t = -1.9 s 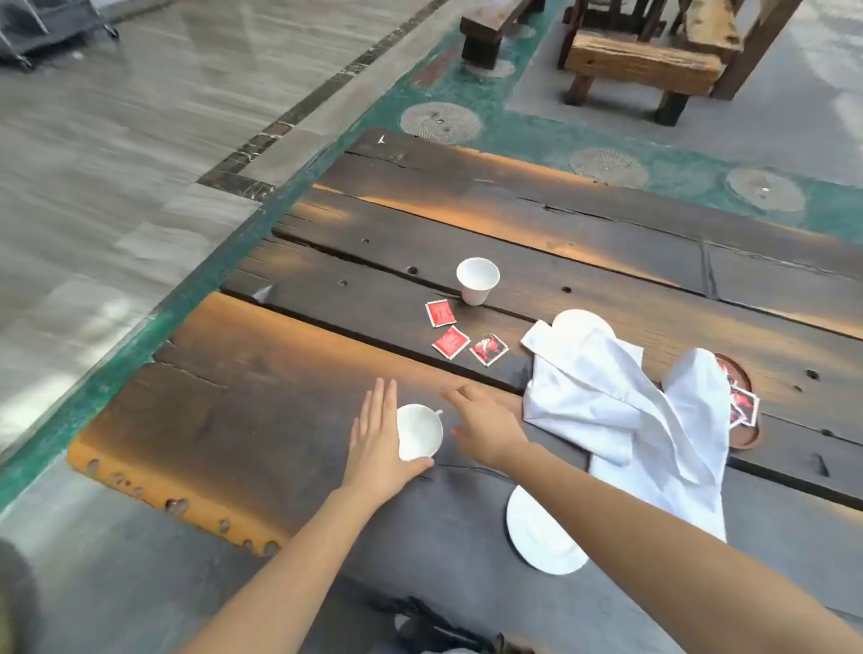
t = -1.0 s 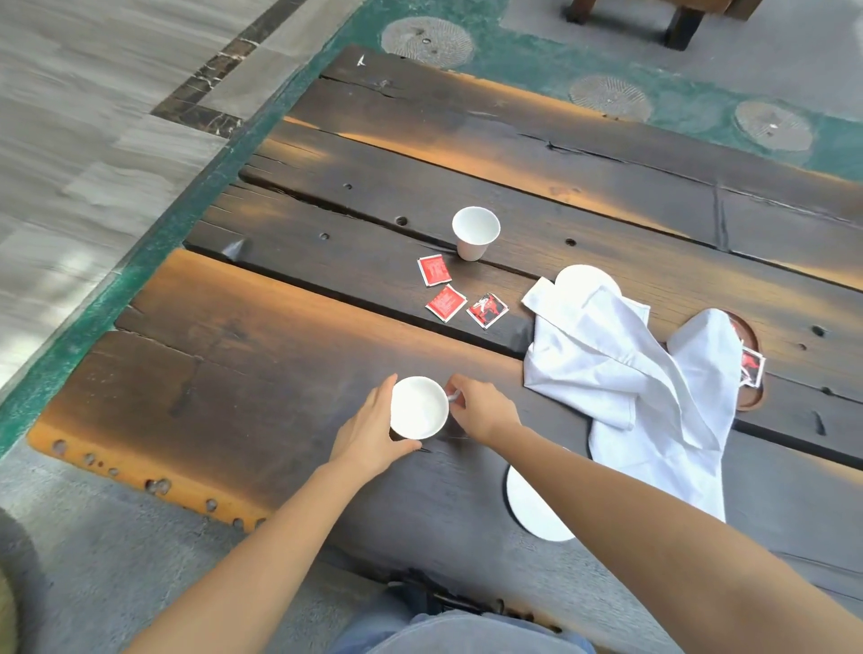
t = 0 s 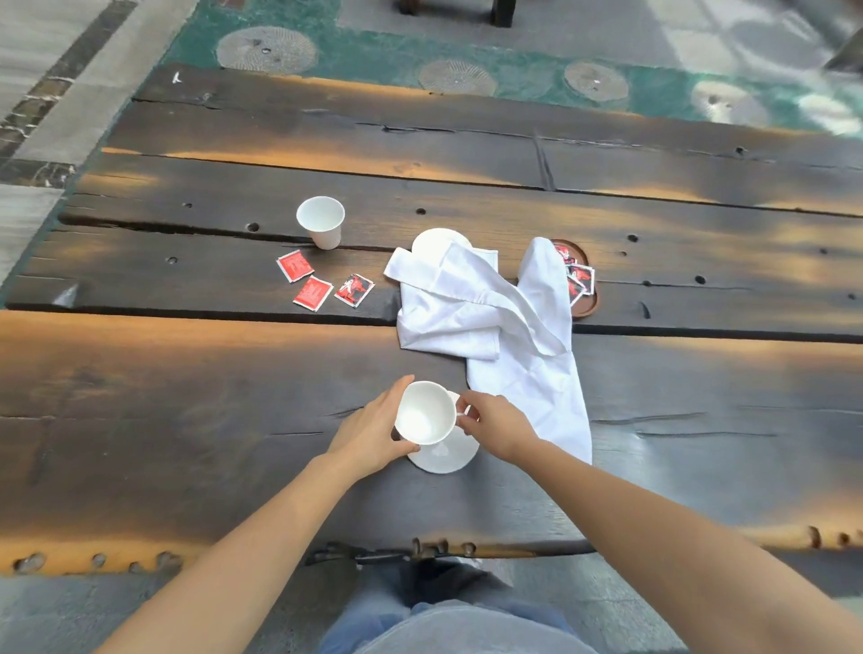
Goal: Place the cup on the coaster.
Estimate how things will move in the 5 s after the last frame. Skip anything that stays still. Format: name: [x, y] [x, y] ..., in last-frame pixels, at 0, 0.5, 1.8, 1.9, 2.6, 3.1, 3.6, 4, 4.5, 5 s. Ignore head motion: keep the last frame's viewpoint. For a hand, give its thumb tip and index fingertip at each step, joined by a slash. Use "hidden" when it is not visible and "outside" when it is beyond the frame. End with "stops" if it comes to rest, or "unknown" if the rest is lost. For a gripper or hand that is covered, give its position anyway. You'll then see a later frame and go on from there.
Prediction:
white teacup: [425, 413] [446, 423] [443, 432] stops
white teacup: [321, 220] [321, 220] [321, 220] [321, 220] [321, 220] [323, 217] [328, 223] [343, 227] [401, 208] [442, 214]
left hand: [420, 444]/[413, 374] [438, 455]/[437, 387] [425, 441]/[397, 368] [407, 405]/[377, 343] [340, 236]/[286, 211] [351, 225]/[292, 211] [354, 230]/[303, 209] [351, 242]/[319, 204] [399, 226]/[392, 181] [439, 233]/[429, 178]
right hand: [457, 417]/[460, 418] [480, 430]/[482, 430] [496, 415]/[490, 404] [488, 393]/[485, 385] [375, 243]/[370, 237] [351, 201]/[339, 190] [352, 206]/[331, 198] [366, 214]/[357, 212] [426, 207]/[418, 210] [466, 220]/[463, 224]

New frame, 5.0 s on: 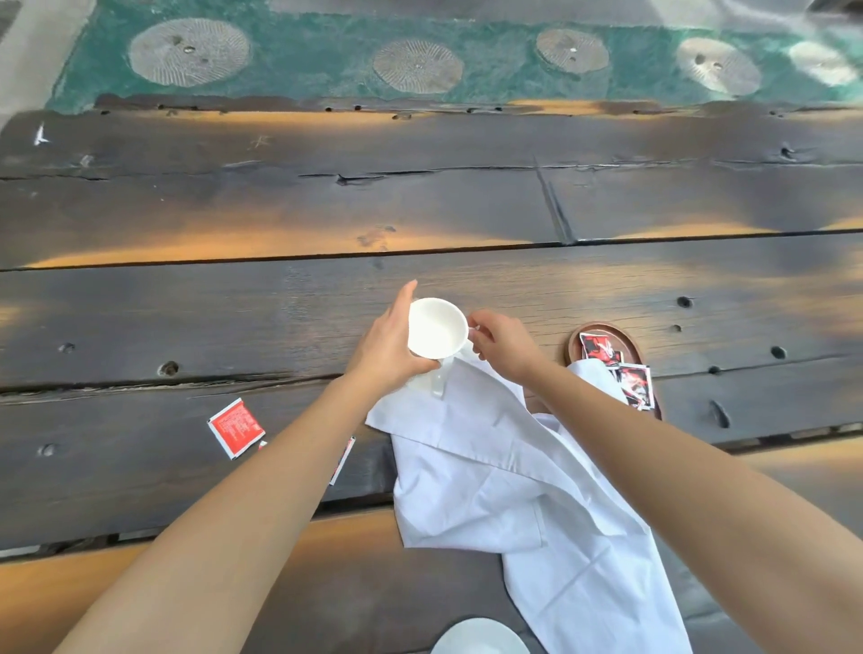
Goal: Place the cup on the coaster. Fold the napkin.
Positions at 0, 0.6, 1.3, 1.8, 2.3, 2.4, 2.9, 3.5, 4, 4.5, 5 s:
white teacup: [437, 329] [449, 341] [454, 352] stops
white cloth napkin: [465, 458] [465, 458] [465, 458] [465, 458] [465, 458] [465, 458] [465, 458] [531, 475] [529, 468] [522, 376] [140, 414]
left hand: [438, 365]/[412, 281] [454, 374]/[422, 297] [455, 382]/[428, 310] [457, 392]/[431, 310] [430, 455]/[426, 426] [446, 488]/[446, 464] [528, 504]/[531, 506] [553, 480]/[566, 450] [421, 474]/[436, 481] [90, 525]/[131, 504] unknown
right hand: [471, 333]/[468, 341] [485, 347]/[480, 354] [489, 356]/[488, 364] [493, 359]/[483, 364] [534, 418]/[525, 409] [546, 450]/[537, 436] [604, 533]/[595, 503] [626, 513]/[613, 502] [747, 462]/[729, 456] unknown

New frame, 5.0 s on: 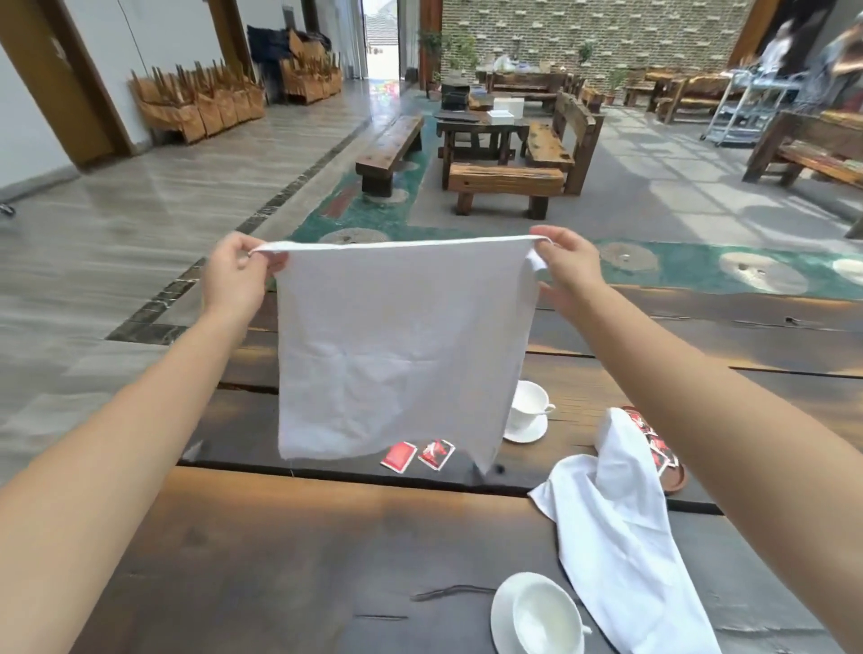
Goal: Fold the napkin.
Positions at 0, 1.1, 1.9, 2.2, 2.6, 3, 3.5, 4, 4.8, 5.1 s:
white cloth napkin: [402, 348] [336, 519] [354, 478] [360, 478] [363, 483] [361, 482] [362, 485] [359, 477] [295, 459] [294, 442]
left hand: [270, 255]/[270, 253] [180, 623]/[166, 639] [239, 442]/[237, 448] [253, 432]/[252, 437] [262, 429]/[260, 438] [264, 433]/[263, 442] [267, 434]/[261, 441] [271, 444]/[259, 437] [346, 459]/[341, 429] [242, 442]/[240, 439]
right hand: [534, 239]/[526, 230] [462, 592]/[459, 595] [457, 419]/[457, 415] [452, 412]/[455, 409] [455, 416]/[456, 416] [451, 419]/[453, 419] [450, 422]/[454, 420] [445, 418]/[444, 413] [335, 389]/[330, 386] [325, 371]/[315, 350]

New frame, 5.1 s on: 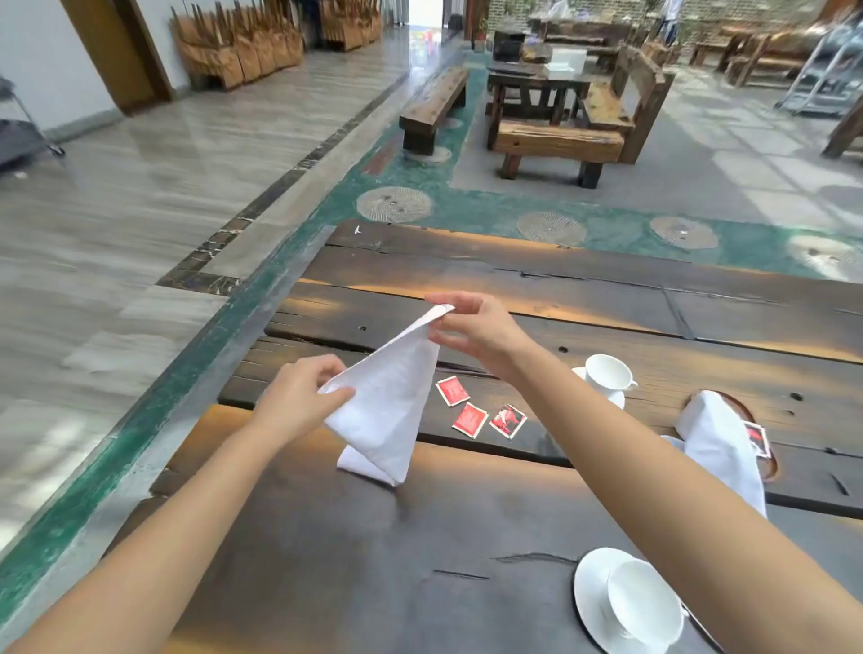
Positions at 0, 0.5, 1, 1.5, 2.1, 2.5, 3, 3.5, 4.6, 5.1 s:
white cloth napkin: [388, 398] [409, 333] [458, 275] [453, 486] [453, 485] [451, 482] [451, 489] [449, 489] [447, 488] [456, 518]
left hand: [348, 393]/[348, 390] [336, 261]/[331, 268] [394, 234]/[389, 241] [387, 514]/[379, 516] [410, 435]/[415, 443] [402, 416]/[401, 423] [402, 430]/[395, 422] [408, 521]/[417, 447] [389, 534]/[395, 530] [407, 508]/[411, 509]
right hand: [435, 326]/[423, 304] [483, 248]/[483, 258] [540, 221]/[545, 236] [530, 515]/[533, 521] [510, 453]/[514, 463] [506, 431]/[502, 440] [506, 438]/[510, 436] [500, 542]/[480, 456] [505, 537]/[508, 534] [518, 503]/[520, 503]

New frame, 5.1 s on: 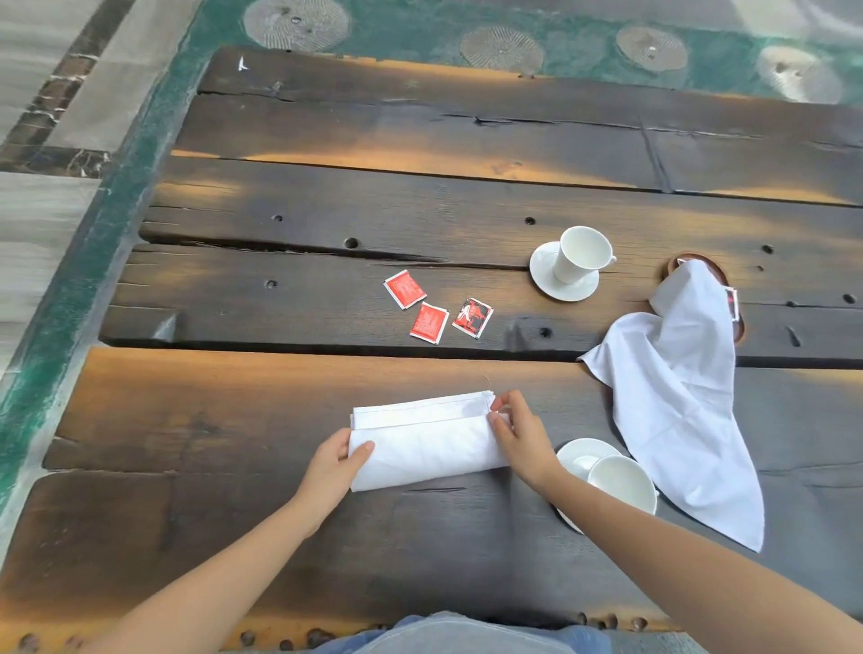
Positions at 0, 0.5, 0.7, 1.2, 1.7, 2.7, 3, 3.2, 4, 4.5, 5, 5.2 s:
white cloth napkin: [426, 442] [425, 439] [423, 438] [421, 438] [396, 444] [401, 445] [406, 437] [417, 433] [426, 439] stops
left hand: [370, 441]/[375, 442] [358, 424]/[356, 425] [356, 420]/[352, 420] [354, 421]/[344, 421] [346, 448]/[326, 411] [370, 471]/[378, 422] [423, 505]/[431, 467] [427, 504]/[428, 451] [399, 507]/[408, 489] [404, 478]/[405, 472] [410, 501]/[413, 466] [405, 525]/[419, 462]
right hand: [492, 415]/[494, 415] [491, 413]/[491, 409] [489, 408]/[490, 406] [485, 405]/[492, 402] [418, 466]/[410, 431] [442, 441]/[425, 412] [461, 440]/[456, 422] [459, 446]/[462, 433] [469, 539]/[460, 497] [472, 507]/[454, 471] [467, 493]/[433, 467] [464, 481]/[431, 461]

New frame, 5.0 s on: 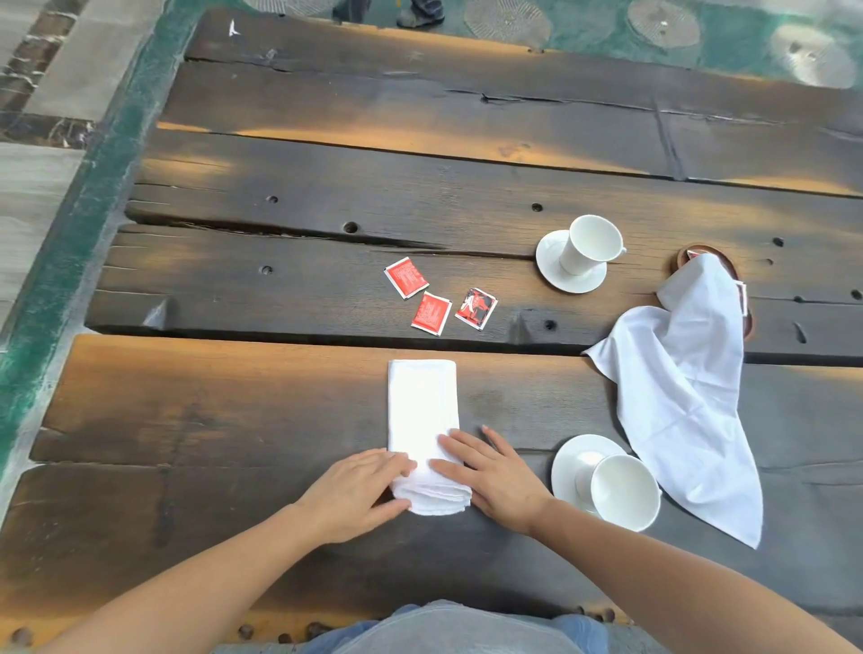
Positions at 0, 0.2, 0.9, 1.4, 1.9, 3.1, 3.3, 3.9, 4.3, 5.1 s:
white cloth napkin: [425, 434] [425, 438] [423, 362] [432, 448] [432, 440] [435, 414] [435, 414] [434, 426] stops
left hand: [410, 497]/[414, 460] [406, 521]/[420, 457] [393, 344]/[400, 358] [407, 427]/[398, 392] [414, 532]/[426, 472] [421, 456]/[418, 433] [414, 431]/[412, 426] [400, 414]/[394, 425] [398, 420]/[393, 423] [406, 447]/[401, 390]
right hand: [467, 488]/[433, 461] [466, 476]/[432, 456] [447, 366]/[443, 370] [460, 402]/[460, 398] [451, 543]/[438, 489] [459, 450]/[460, 434] [456, 426]/[460, 417] [458, 396]/[468, 431] [454, 398]/[466, 429] [447, 449]/[444, 392]

